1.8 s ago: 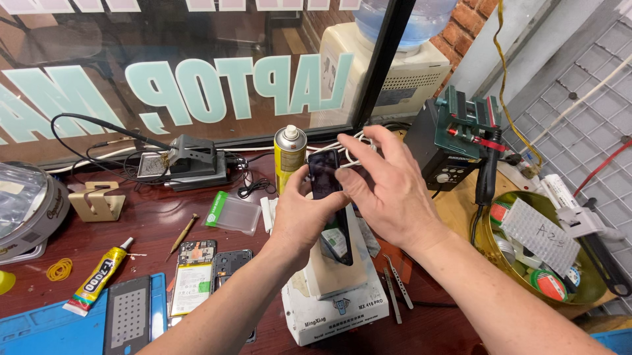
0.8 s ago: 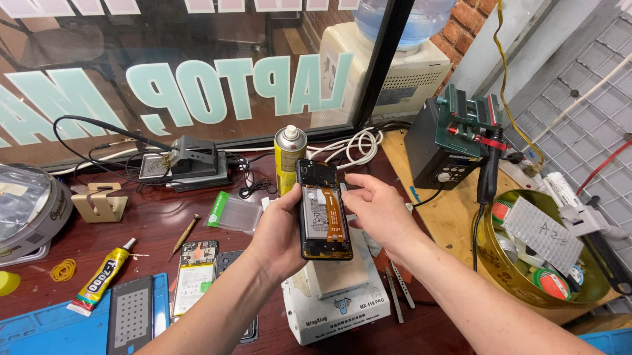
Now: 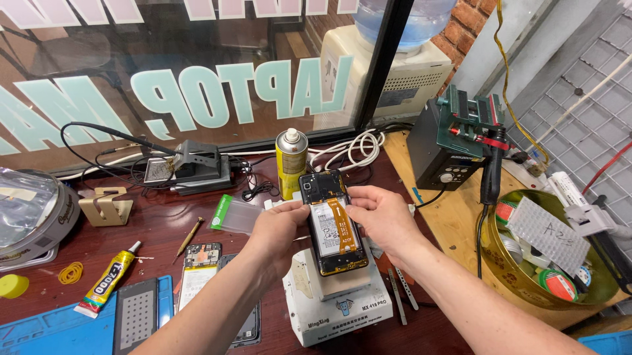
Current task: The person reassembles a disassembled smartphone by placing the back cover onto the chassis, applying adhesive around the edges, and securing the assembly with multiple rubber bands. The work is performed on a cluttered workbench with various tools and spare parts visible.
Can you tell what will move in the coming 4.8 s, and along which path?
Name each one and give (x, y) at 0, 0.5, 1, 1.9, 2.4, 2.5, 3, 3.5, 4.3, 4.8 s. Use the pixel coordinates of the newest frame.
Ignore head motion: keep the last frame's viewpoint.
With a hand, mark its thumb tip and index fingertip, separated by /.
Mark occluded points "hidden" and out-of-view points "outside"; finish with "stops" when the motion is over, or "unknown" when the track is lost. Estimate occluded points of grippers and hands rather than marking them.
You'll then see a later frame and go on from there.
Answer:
open black smartphone chassis with orange flex cable: (333, 223) (333, 231) (332, 233) stops
glossy dark blue phone back cover: (136, 317) (136, 317) (136, 317) (136, 317) (136, 317) (136, 317) (109, 309) (256, 225) (330, 234) (328, 233)
left hand: (306, 207)/(318, 205) (310, 224)/(308, 216) (310, 228)/(305, 222) (309, 230)/(299, 217) (239, 251)/(234, 247) (195, 271)/(177, 271) (143, 308)/(135, 308) (264, 194)/(257, 157) (313, 232)/(293, 202) (314, 229)/(309, 231)
right hand: (346, 207)/(342, 196) (343, 218)/(340, 204) (342, 219)/(345, 205) (342, 222)/(344, 208) (315, 218)/(311, 205) (303, 225)/(299, 214) (271, 248)/(266, 236) (316, 225)/(314, 211) (338, 254)/(346, 233) (336, 248)/(341, 231)

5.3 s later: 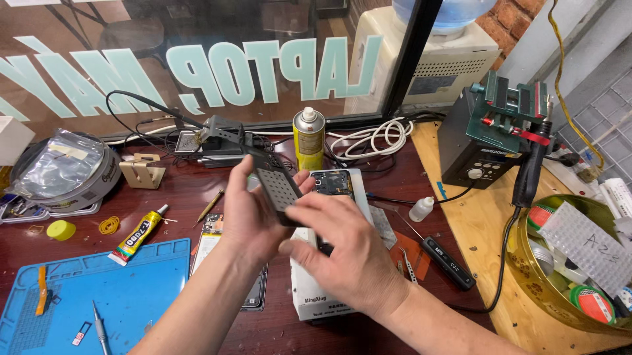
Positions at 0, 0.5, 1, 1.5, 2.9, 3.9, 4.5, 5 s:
glossy dark blue phone back cover: (275, 185) (254, 178) (250, 189) (202, 248) (146, 292) stops
yellow T-7000 glue tube: (137, 237) (137, 237) (137, 237) (137, 237) (139, 218) (340, 241) (340, 231) (341, 192)
small white glue cap: (163, 209) (163, 209) (163, 209) (163, 209) (170, 196) (296, 273) (308, 257) hidden
left hand: (246, 160)/(292, 170) (232, 146)/(295, 152) (239, 158)/(280, 164) (207, 218)/(209, 233) (178, 216)/(165, 202) (330, 239)/(329, 247) (344, 224)/(345, 238) (313, 184)/(322, 193)
right hand: (286, 249)/(292, 209) (248, 256)/(270, 194) (230, 230)/(261, 158) (332, 232)/(353, 200) (284, 234)/(285, 220) (349, 206)/(345, 217) (347, 203)/(342, 210) (366, 171)/(347, 183)

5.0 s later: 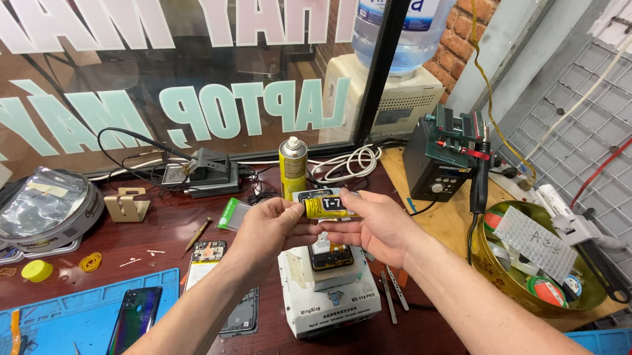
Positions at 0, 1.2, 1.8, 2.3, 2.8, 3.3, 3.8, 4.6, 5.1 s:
yellow T-7000 glue tube: (327, 205) (344, 189) (376, 211) (374, 194) (362, 187) (360, 189) (362, 191) (364, 199) (368, 207)
small white glue cap: hidden (249, 236) (265, 278) (265, 277) hidden hidden hidden hidden hidden
left hand: (299, 204)/(307, 212) (241, 236)/(241, 238) (260, 285)/(263, 287) (256, 273)/(245, 273) (321, 262)/(311, 220) (320, 264)/(310, 227) stops
right hand: (346, 189)/(330, 201) (358, 182)/(353, 184) (382, 206)/(376, 210) (377, 192)/(376, 193) (362, 183)/(363, 185) (360, 185)/(361, 187) (362, 188)/(363, 190) (364, 194)/(365, 197) (368, 202)/(369, 205)

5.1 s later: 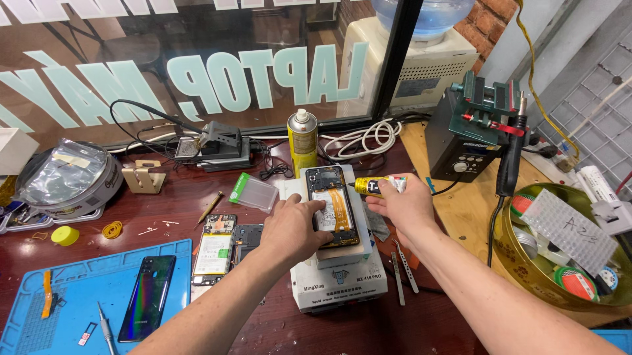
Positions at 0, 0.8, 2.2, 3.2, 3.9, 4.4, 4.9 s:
yellow T-7000 glue tube: (379, 185) (384, 200) (397, 235) (338, 163) (341, 168) (342, 174) (343, 182)
left hand: (328, 241)/(321, 204) (328, 239)/(320, 203) (328, 240)/(321, 203) (333, 258)/(316, 208) stops
right hand: (383, 180)/(384, 183) (388, 195)/(387, 196) (402, 230)/(399, 230) (335, 158)/(339, 156) (341, 164)/(343, 162) (343, 170)/(346, 168) (344, 178)/(347, 175)

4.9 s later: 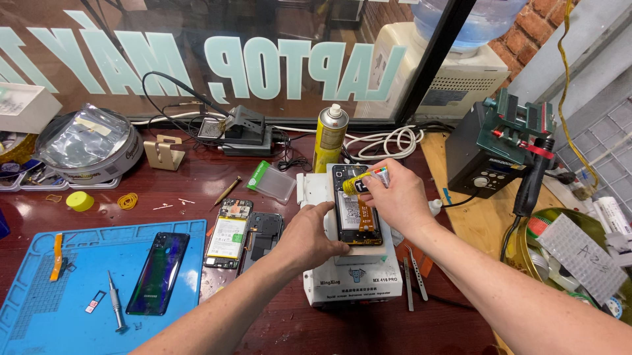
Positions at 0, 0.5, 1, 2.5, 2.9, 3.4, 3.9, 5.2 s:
yellow T-7000 glue tube: (364, 182) (365, 190) (367, 201) (382, 225) (393, 224) (410, 225) (412, 215) (363, 158)
left hand: (346, 253)/(330, 203) (346, 253)/(330, 203) (345, 252)/(330, 204) (342, 253)/(327, 202) (340, 253)/(326, 202) (340, 253)/(327, 202) (340, 251)/(322, 198) (342, 227)/(342, 209)
right hand: (366, 179)/(368, 176) (368, 187)/(369, 182) (370, 199)/(370, 196) (383, 221)/(380, 219) (397, 219)/(392, 219) (413, 220)/(409, 221) (419, 210)/(414, 213) (361, 158)/(363, 154)

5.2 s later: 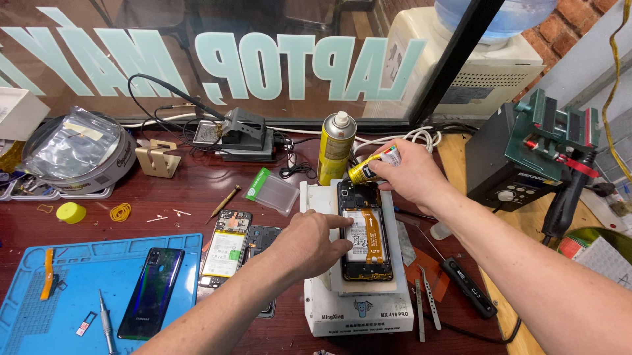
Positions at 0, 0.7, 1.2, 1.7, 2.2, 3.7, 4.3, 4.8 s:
yellow T-7000 glue tube: (373, 166) (388, 165) (403, 165) (411, 170) (421, 162) (184, 260) (249, 267) (295, 271)
small white glue cap: hidden hidden hidden hidden hidden hidden (294, 251) (336, 193)
left hand: (347, 246)/(349, 224) (347, 246)/(347, 222) (345, 247)/(347, 222) (343, 245)/(344, 221) (327, 212)/(321, 208) (193, 236)/(195, 242) (262, 243)/(266, 244) (314, 243)/(318, 245)
right hand: (371, 166)/(373, 161) (386, 165)/(389, 160) (401, 166)/(405, 159) (410, 171)/(411, 166) (424, 161)/(424, 153) (295, 240)/(298, 233) (296, 256)/(294, 251) (342, 193)/(342, 175)

